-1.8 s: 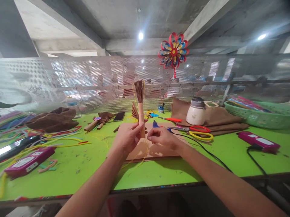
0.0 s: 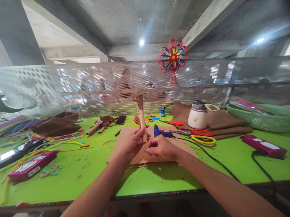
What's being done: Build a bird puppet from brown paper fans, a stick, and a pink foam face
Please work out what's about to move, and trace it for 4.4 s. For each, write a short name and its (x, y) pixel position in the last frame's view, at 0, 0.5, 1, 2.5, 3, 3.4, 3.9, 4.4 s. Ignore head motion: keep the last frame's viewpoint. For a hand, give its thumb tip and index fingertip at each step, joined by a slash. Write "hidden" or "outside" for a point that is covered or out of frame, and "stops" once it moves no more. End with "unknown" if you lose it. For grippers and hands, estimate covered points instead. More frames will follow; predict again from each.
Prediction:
stick puppet body with brown fan tail and yellow string: (142, 118) (142, 117) (142, 116) (140, 113) (142, 112) (143, 113) (142, 113) (140, 112)
blue hot glue gun: (160, 133) (160, 133) (156, 132) (167, 115) (161, 119) (161, 121) stops
left hand: (146, 128)/(148, 131) (148, 129)/(147, 134) (148, 129)/(149, 130) (141, 124)/(143, 131) (139, 123)/(145, 128) (140, 124)/(146, 129) (143, 125)/(145, 130) (143, 124)/(143, 131)
right hand: (145, 152)/(148, 153) (148, 155)/(151, 156) (158, 132)/(162, 138) (168, 119)/(164, 120) (165, 125)/(161, 126) stops

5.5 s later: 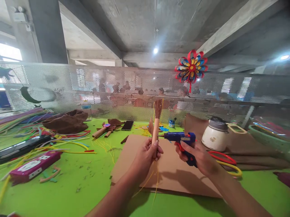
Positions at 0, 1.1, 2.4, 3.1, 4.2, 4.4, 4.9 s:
stick puppet body with brown fan tail and yellow string: (156, 125) (156, 124) (152, 124) (150, 127) (129, 115) (139, 118) (170, 135)
blue hot glue gun: (183, 140) (183, 140) (188, 135) (169, 148) stops
left hand: (160, 141)/(158, 148) (160, 140)/(158, 145) (155, 138)/(156, 144) (153, 139)/(154, 145) (135, 131)/(137, 134) (144, 133)/(145, 138) (166, 150)/(164, 156)
right hand: (182, 142)/(179, 146) (181, 142)/(177, 145) (183, 138)/(180, 142) (173, 145)/(171, 145) (131, 122)/(131, 120) (160, 130)/(158, 132) (178, 148)/(174, 151)

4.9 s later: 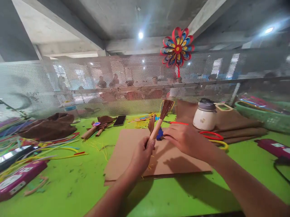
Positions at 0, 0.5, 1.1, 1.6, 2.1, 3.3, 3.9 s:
stick puppet body with brown fan tail and yellow string: (159, 125) (160, 126) (162, 129) (164, 130) (163, 130) (158, 124) (158, 124)
left hand: (156, 141)/(154, 146) (157, 144)/(154, 139) (158, 146)/(155, 144) (159, 145)/(154, 145) (156, 145)/(154, 146) (152, 141)/(151, 143) (154, 141)/(151, 142)
right hand: (165, 137)/(163, 140) (164, 139)/(164, 143) (165, 140)/(162, 145) (164, 141)/(162, 147) (163, 142)/(159, 145) (158, 138)/(159, 135) (159, 137)/(161, 136)

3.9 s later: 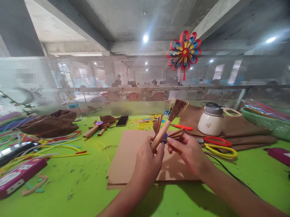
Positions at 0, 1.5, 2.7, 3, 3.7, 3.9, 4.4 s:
stick puppet body with brown fan tail and yellow string: (166, 126) (167, 127) (168, 127) (167, 127) (167, 124) (164, 122) (157, 122)
small pleated brown paper fan wing: (175, 135) (177, 136) (177, 135) (177, 135) (176, 130) (171, 126) (165, 124)
left hand: (161, 144)/(158, 145) (160, 144)/(157, 150) (159, 145)/(156, 151) (159, 145)/(156, 151) (158, 140)/(162, 146) (160, 140)/(161, 143) (163, 140)/(159, 143)
right hand: (169, 140)/(169, 139) (170, 140)/(171, 140) (171, 139)/(171, 140) (170, 140)/(171, 140) (172, 137)/(169, 135) (168, 140)/(166, 139) (165, 146)/(159, 139)

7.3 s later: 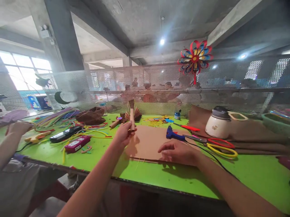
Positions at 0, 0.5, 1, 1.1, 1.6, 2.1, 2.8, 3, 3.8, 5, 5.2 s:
stick puppet body with brown fan tail and yellow string: (132, 117) (108, 118) (130, 130) stops
small pleated brown paper fan wing: (137, 115) (115, 116) hidden hidden hidden hidden hidden hidden hidden hidden hidden
pink foam square: hidden hidden hidden hidden hidden hidden hidden hidden (175, 124) (164, 136) (164, 136)
left hand: (133, 122)/(134, 122) (107, 128)/(106, 128) unknown
right hand: (163, 155)/(159, 156) (160, 157)/(158, 159) (159, 159)/(158, 162) (159, 160)/(158, 163) (159, 161)/(158, 164) (159, 138)/(162, 153) (192, 134)/(194, 132) (191, 135)/(192, 132) (178, 125)/(180, 130) (201, 116)/(204, 117) (192, 121)/(193, 120)

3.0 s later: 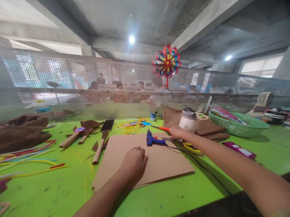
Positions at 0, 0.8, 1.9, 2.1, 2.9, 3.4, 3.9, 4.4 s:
pink foam square: hidden (157, 132) (149, 149) (148, 149) (135, 139) (135, 140) (136, 132) (135, 128)
scissors with red and yellow handles: (188, 145) (188, 145) (188, 145) (188, 145) (187, 142) (188, 142) (187, 134) (151, 157)
left hand: (146, 156)/(144, 159) (148, 146)/(150, 153) (154, 153)/(150, 153) (151, 151)/(148, 153) (138, 141)/(137, 140) (138, 140)/(138, 139) (138, 131)/(137, 132) (137, 127)/(134, 129)
right hand: (170, 138)/(170, 135) (161, 132)/(162, 137) (180, 120)/(182, 120) (173, 126)/(173, 124) (187, 140)/(187, 140) (190, 145)/(182, 138) (182, 144)/(175, 128) (144, 161)/(140, 153)

